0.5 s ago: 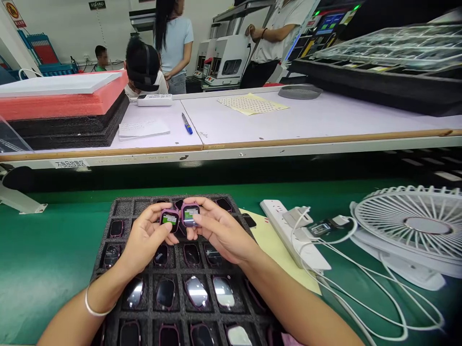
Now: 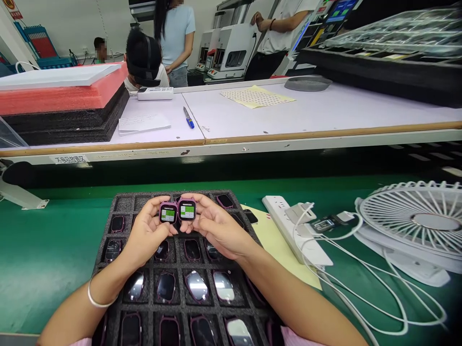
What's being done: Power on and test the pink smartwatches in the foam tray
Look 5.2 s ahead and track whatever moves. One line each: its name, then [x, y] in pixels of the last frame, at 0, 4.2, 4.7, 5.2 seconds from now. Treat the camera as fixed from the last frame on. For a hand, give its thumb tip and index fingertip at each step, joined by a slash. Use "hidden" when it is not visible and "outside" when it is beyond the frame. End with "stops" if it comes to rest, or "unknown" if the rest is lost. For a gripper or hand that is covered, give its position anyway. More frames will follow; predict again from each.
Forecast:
pink smartwatch: [188, 210] hidden hidden [198, 204]

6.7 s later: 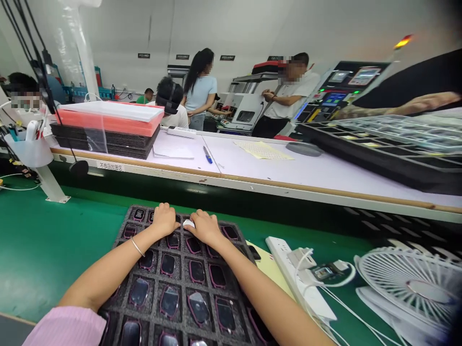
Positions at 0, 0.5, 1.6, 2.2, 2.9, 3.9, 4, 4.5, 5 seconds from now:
pink smartwatch: hidden [172, 218] [169, 229] [169, 229] [167, 229] [169, 230] [169, 230] [168, 228] [174, 228]
right hand: [187, 225]/[190, 224] [192, 219]/[186, 213] [195, 233]/[184, 219] [197, 235]/[185, 220] [199, 234]/[187, 220] [200, 234]/[188, 221] [200, 234]/[188, 221] [198, 234]/[188, 221] [199, 227]/[193, 217]

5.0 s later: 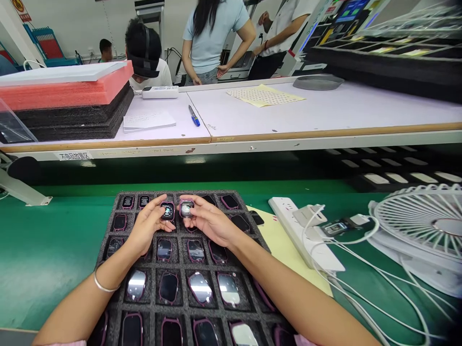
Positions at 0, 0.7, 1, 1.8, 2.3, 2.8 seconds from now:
pink smartwatch: [167, 210] [170, 214] stops
left hand: [167, 207]/[166, 197] [172, 216]/[169, 206] [173, 217]/[170, 206] [171, 211]/[172, 208] [172, 217]/[173, 209] [173, 215]/[171, 208]

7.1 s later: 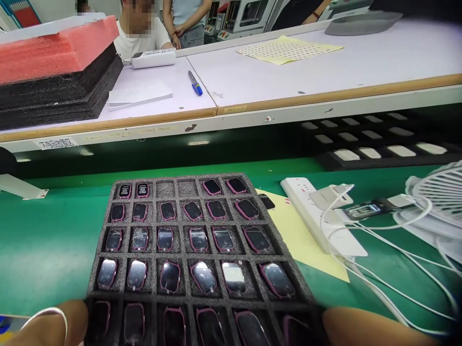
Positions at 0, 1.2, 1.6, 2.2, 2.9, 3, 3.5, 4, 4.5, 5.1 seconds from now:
pink smartwatch: hidden [162, 200] [163, 197] [171, 202] [173, 207] [174, 207] [168, 152] hidden hidden [166, 154]
pink smartwatch: hidden hidden [230, 202] [195, 198] [195, 201] [195, 201] [197, 144] hidden hidden [211, 143]

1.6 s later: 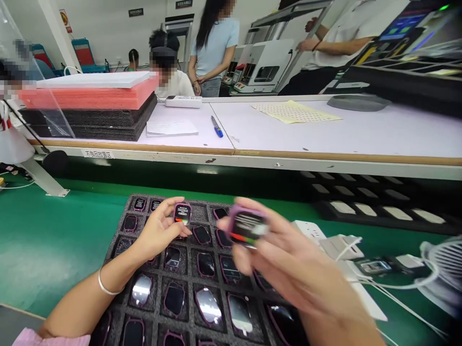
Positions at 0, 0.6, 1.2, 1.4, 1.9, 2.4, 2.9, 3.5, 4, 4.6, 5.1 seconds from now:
pink smartwatch: [182, 213] [189, 219] [191, 224] [191, 224] [198, 176] [213, 54] [221, 26] [203, 178] [196, 217] [194, 219] [193, 221]
pink smartwatch: [247, 226] [213, 219] [213, 222] [213, 222] [223, 175] [284, 18] outside [239, 177] [222, 220] [216, 220] [218, 224]
left hand: [189, 225]/[184, 201] [194, 226]/[191, 206] [194, 227]/[193, 210] [195, 225]/[193, 211] [195, 174]/[200, 161] [229, 75]/[216, 14] [244, 56]/outside [217, 196]/[208, 157] [205, 227]/[200, 206] [200, 226]/[196, 207] [196, 227]/[195, 208]
right hand: [255, 242]/[227, 204] [211, 229]/[206, 207] [207, 225]/[205, 211] [207, 225]/[205, 210] [238, 161]/[217, 161] [291, 26]/outside [300, 27]/outside [240, 195]/[231, 159] [224, 225]/[214, 205] [217, 228]/[210, 208] [219, 231]/[211, 211]

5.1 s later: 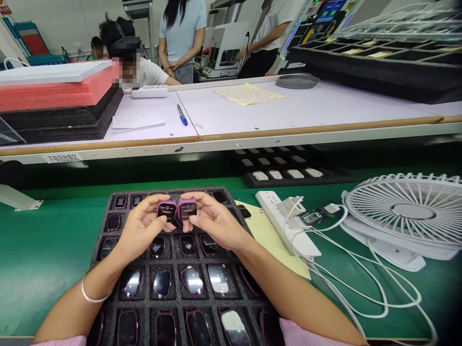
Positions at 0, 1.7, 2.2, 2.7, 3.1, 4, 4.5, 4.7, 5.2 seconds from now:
pink smartwatch: [167, 211] [150, 198] [155, 201] [160, 205] [165, 208] stops
pink smartwatch: [188, 210] hidden hidden [214, 202] [185, 207] [187, 210] [185, 212] [183, 210] [184, 208]
left hand: [169, 217]/[168, 199] [143, 203]/[143, 189] unknown

